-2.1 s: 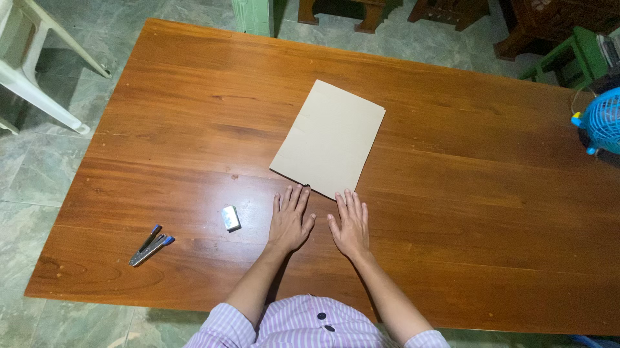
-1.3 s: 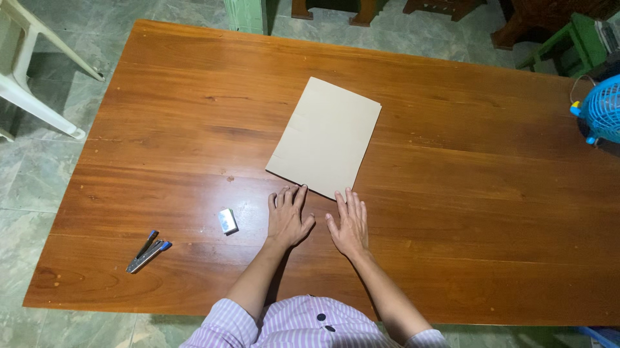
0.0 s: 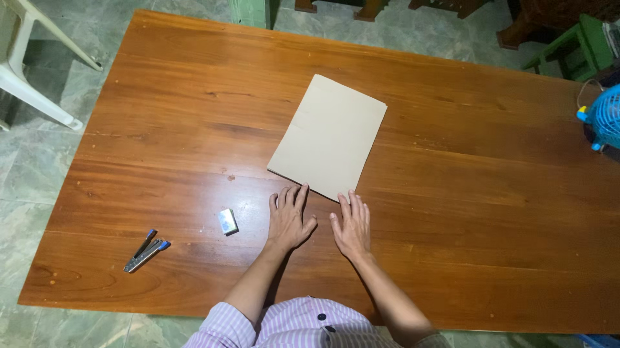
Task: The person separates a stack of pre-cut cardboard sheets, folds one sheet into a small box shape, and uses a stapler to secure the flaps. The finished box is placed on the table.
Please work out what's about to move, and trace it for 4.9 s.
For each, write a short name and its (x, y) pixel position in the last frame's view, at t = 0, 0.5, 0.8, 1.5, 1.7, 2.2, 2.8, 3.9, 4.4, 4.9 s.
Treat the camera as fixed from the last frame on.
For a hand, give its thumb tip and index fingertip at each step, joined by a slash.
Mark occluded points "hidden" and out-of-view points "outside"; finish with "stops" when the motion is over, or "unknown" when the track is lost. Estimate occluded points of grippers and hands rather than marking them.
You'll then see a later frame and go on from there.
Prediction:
cardboard sheet with folded flaps: (328, 137) (328, 137) (321, 148) (351, 171) (375, 177) (425, 205) (324, 192) (316, 193) stops
left hand: (313, 217)/(304, 184) (316, 221)/(302, 186) (317, 225)/(300, 190) (313, 226)/(297, 186) (311, 223)/(296, 185) (304, 221)/(293, 191) (293, 252)/(307, 226) (290, 246)/(285, 237) (303, 241)/(297, 208) (308, 241)/(300, 209)
right hand: (331, 213)/(342, 194) (342, 154)/(354, 141) (352, 116)/(369, 101) (397, 151)/(410, 146) (430, 180)/(434, 181) (434, 260)/(427, 273) (314, 255)/(303, 258) (322, 250)/(328, 250) (318, 243)/(329, 215) (319, 250)/(338, 215)

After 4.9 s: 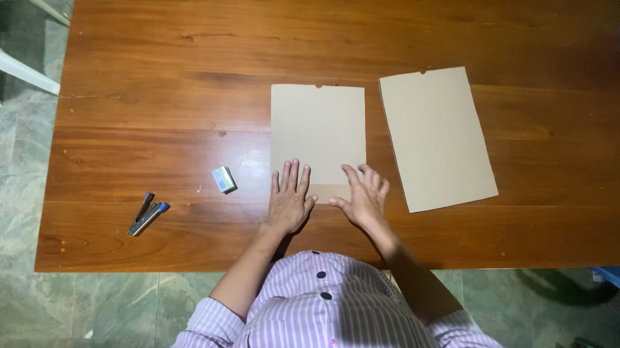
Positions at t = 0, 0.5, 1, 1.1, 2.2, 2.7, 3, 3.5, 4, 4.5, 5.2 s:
cardboard sheet with folded flaps: (319, 143) (327, 142) (292, 152) (289, 157) (288, 106) (291, 155) (288, 151) (293, 151) (291, 150) (301, 156) (301, 156)
flat cardboard sheet: (438, 139) (438, 139) (438, 139) (438, 139) (442, 138) (472, 128) (578, 113) (485, 159) outside outside outside
flat cardboard sheet: hidden hidden hidden hidden hidden hidden hidden hidden (454, 159) (454, 154) (498, 167)
left hand: (317, 195)/(306, 164) (323, 190)/(315, 183) (272, 171)/(299, 158) (276, 173)/(303, 162) (278, 176)/(283, 150) (308, 207)/(316, 176) (323, 217)/(313, 175) (338, 210)/(326, 173) (339, 203)/(327, 171) (342, 206)/(331, 172) (364, 206)/(354, 176)
right hand: (329, 203)/(346, 167) (395, 164)/(396, 153) (313, 204)/(340, 148) (309, 205)/(335, 149) (391, 182)/(423, 160) (455, 169)/(454, 172) (592, 145)/(585, 145) (452, 179)/(441, 176) (566, 171)/(560, 164) (403, 183)/(425, 181) (498, 165)/(494, 166)

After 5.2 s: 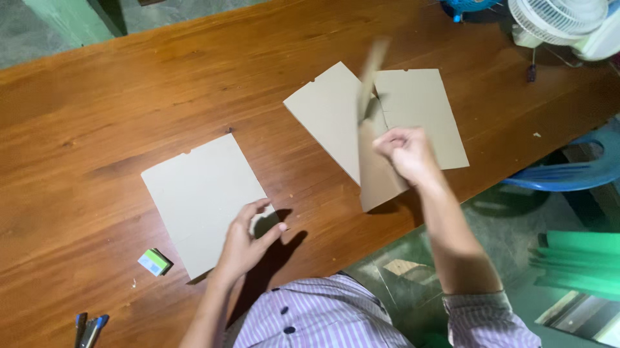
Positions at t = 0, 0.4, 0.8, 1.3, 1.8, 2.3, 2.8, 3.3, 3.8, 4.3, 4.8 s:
flat cardboard sheet: (380, 145) (385, 141) (504, 74) (464, 75) (464, 75) (464, 75) (464, 75) (464, 75) (464, 75) (464, 75) hidden
flat cardboard sheet: hidden (313, 156) (326, 145) (336, 116) (363, 27) (349, 61) stops
flat cardboard sheet: (327, 111) (327, 111) (327, 111) (327, 111) (387, 116) (405, 109) (442, 102) (433, 108) (352, 155) stops
flat cardboard sheet: hidden hidden hidden hidden hidden hidden (355, 145) (300, 173) (327, 136) (413, 149) (413, 149)
flat cardboard sheet: hidden hidden hidden hidden hidden hidden hidden hidden hidden (403, 103) (430, 71)
left hand: (284, 226)/(268, 202) (298, 195)/(298, 191) (315, 175)/(326, 168) (351, 128)/(346, 130) (342, 153)/(333, 166) (346, 142)/(345, 144) (344, 147)/(341, 144) (258, 176)/(256, 172) (308, 160)/(306, 156) (378, 156)/(352, 149) (310, 193)/(300, 182)
right hand: (382, 143)/(379, 144) (404, 132)/(405, 133) (542, 54)/(543, 55) (400, 146)/(389, 107) (463, 59)/(441, 33) (370, 154)/(373, 140) (429, 112)/(420, 113) (410, 143)/(407, 154) (375, 155)/(374, 138) (463, 136)/(470, 125) (492, 88)/(504, 71)

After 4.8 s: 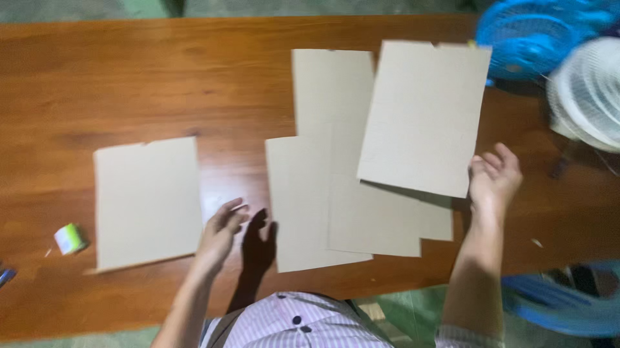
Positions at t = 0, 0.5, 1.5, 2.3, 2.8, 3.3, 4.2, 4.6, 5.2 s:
cardboard sheet with folded flaps: (148, 203) (148, 203) (194, 206) (227, 206) (214, 196) (218, 200) (214, 203) (217, 200) (201, 194)
flat cardboard sheet: (424, 118) (391, 116) stops
left hand: (242, 214)/(241, 199) (115, 276)/(119, 265) (144, 233)/(159, 222) (162, 259)/(159, 246) (174, 239)/(157, 218) (208, 243)/(198, 215) (183, 231)/(181, 219) (199, 235)/(186, 205) (184, 220)/(173, 210)
right hand: (477, 157)/(497, 142) (264, 213)/(264, 196) (169, 262)/(153, 248) (202, 245)/(203, 245) (190, 232)/(191, 206) (198, 228)/(205, 201) (205, 236)/(210, 237) (208, 227)/(213, 211) (229, 237)/(222, 227)

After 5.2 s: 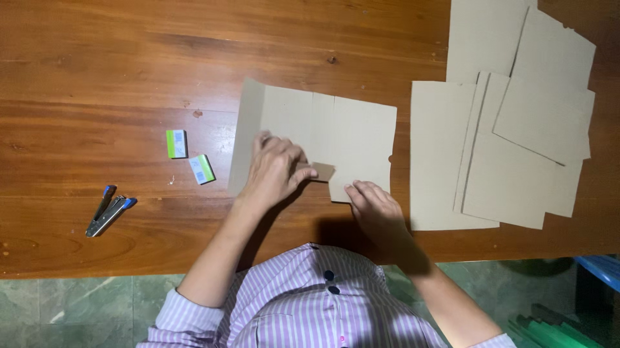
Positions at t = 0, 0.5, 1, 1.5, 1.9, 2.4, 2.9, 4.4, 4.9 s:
cardboard sheet with folded flaps: (315, 143) (311, 138) (310, 147) (308, 141) (305, 137) (303, 136) (303, 131) (311, 121) (300, 137)
left hand: (315, 173)/(298, 159) (310, 193)/(316, 173) (318, 187)/(320, 166) (331, 194)/(326, 171) (328, 188)/(322, 167) (323, 176)/(317, 175) (319, 174)/(315, 171) (331, 180)/(331, 171) (212, 167)/(232, 127)
right hand: (353, 198)/(349, 186) (338, 201)/(335, 194) (333, 191)/(345, 177) (334, 196)/(351, 177) (348, 221)/(352, 203) (348, 220)/(355, 196) (347, 203)/(349, 202) (406, 156)/(404, 151) (374, 151)/(426, 106)

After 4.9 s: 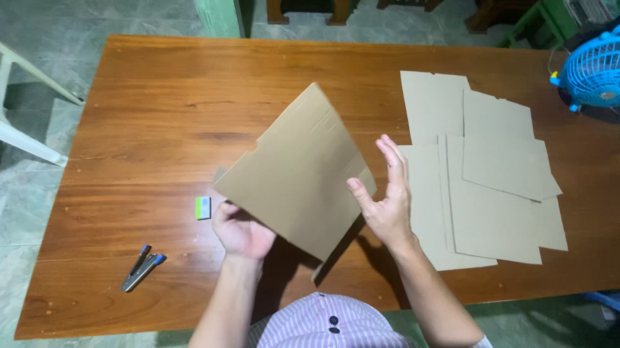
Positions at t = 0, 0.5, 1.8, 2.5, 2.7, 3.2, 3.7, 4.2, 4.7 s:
cardboard sheet with folded flaps: (297, 179) (285, 204) (297, 273) (293, 276) (292, 276) (291, 282) (298, 281) (311, 267) (315, 265)
left hand: (234, 205)/(248, 176) (223, 216)/(245, 200) (282, 249)/(272, 243) (252, 250)/(240, 236) (250, 249)/(228, 216) (242, 257)/(246, 237) (238, 270)/(242, 270) (270, 258)/(272, 240) (303, 242)/(297, 218)
right hand: (350, 179)/(378, 143) (331, 180)/(338, 150) (301, 263)/(309, 251) (320, 258)/(315, 225) (320, 256)/(330, 251) (323, 260)/(333, 260) (326, 261)/(328, 244) (338, 224)/(329, 214) (349, 225)/(351, 219)

